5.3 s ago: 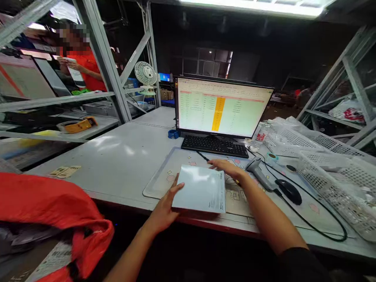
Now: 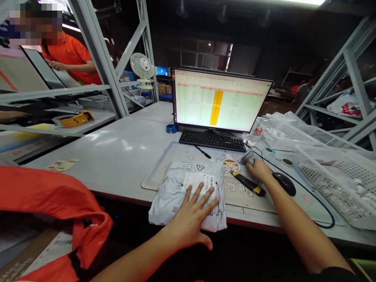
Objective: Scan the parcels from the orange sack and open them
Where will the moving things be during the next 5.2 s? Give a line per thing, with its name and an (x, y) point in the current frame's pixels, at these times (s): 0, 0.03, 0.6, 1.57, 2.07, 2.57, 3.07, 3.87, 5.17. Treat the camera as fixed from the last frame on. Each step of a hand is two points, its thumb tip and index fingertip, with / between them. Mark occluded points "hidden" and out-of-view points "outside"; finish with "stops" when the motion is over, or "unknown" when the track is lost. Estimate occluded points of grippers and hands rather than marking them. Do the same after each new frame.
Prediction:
white poly mailer with green logo: (188, 196) (188, 196) (182, 185) (178, 164) (192, 170) (191, 189) (192, 192) (193, 193) (193, 215)
grey barcode scanner: (250, 159) (250, 158) (257, 165) stops
black and yellow utility knife: (248, 184) (248, 184) (246, 182) (241, 178) (207, 194) (240, 178) (246, 187) stops
left hand: (212, 248)/(220, 200) (207, 241)/(218, 198) (197, 204)/(207, 183) (158, 166)/(165, 166) (164, 160)/(168, 163) (170, 173)/(160, 163) (192, 175)/(191, 168) (191, 173)/(190, 170) (191, 176)/(182, 173)
right hand: (248, 164)/(253, 163) (249, 164)/(254, 163) (225, 150)/(232, 144) (242, 180)/(244, 173) (216, 185)/(204, 176) (244, 180)/(242, 172) (187, 202)/(187, 185) (192, 203)/(189, 190) (226, 216)/(218, 206)

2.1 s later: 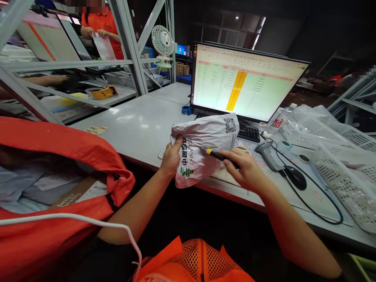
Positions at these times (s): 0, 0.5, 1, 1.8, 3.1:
white poly mailer with green logo: (204, 147) (200, 166) (201, 169) (202, 169) (201, 186)
black and yellow utility knife: (222, 157) (250, 162) (256, 166) stops
left hand: (180, 134)/(182, 138) (183, 148)/(174, 139) (202, 154)/(203, 147) (202, 151)/(202, 149) (202, 155)/(193, 151)
right hand: (226, 161)/(216, 152) (252, 166)/(251, 160) (196, 175)/(197, 162) (200, 176)/(199, 166) (231, 190)/(225, 181)

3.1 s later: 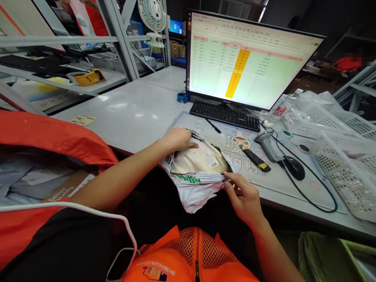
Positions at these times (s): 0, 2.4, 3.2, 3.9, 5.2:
cream plastic pouch: (200, 160) (186, 172) (190, 165) (188, 169) (188, 166)
grey barcode scanner: (269, 146) (269, 146) (264, 141) (246, 146) (269, 145)
left hand: (198, 146)/(189, 142) (189, 139)/(179, 122) (212, 156)/(208, 140) (208, 160)/(204, 139) (184, 144)/(175, 132)

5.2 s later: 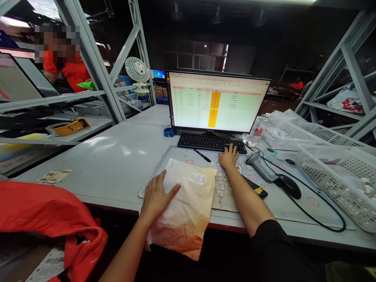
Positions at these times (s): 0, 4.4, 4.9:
right hand: (221, 153)/(225, 148) outside/(352, 185) (265, 183)/(271, 173)

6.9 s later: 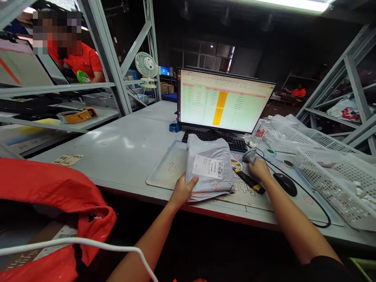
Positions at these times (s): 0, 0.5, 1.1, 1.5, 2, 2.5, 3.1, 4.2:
grey poly mailer: (210, 167) (189, 159) (194, 159) (208, 158) (206, 185) (206, 189) (210, 187) (200, 212)
black and yellow utility knife: (250, 182) (250, 182) (250, 182) (234, 162) (227, 162) (222, 181) (256, 187) (256, 187)
left hand: (199, 176)/(196, 173) (187, 171)/(181, 168) (189, 171)/(184, 169) (182, 175)/(182, 167) (184, 196)/(178, 170) (185, 198)/(176, 173) (206, 189)/(203, 190) (216, 268)/(210, 263)
right hand: (251, 164)/(254, 162) (229, 156)/(233, 153) (229, 156)/(232, 145) (234, 169)/(232, 154) (231, 162)/(226, 157) (228, 179)/(219, 180) (223, 168)/(219, 161) (193, 178)/(194, 168)

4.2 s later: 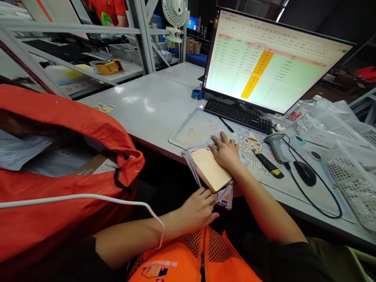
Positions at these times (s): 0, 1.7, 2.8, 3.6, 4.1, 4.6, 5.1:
tan shrink-wrapped box: (210, 168) (218, 149) (221, 163) stops
grey barcode scanner: (277, 146) (277, 146) (257, 137) (274, 143) stops
black computer mouse: (305, 173) (305, 173) (305, 173) (305, 173) (305, 173) (296, 166) (297, 165)
left hand: (218, 214)/(213, 210) (208, 132)/(202, 129) (209, 138)/(205, 141) stops
right hand: (210, 145)/(212, 136) outside (259, 148)/(261, 148) (245, 129)/(250, 125) (245, 129)/(252, 120) (295, 164)/(299, 156) (293, 163)/(295, 161)

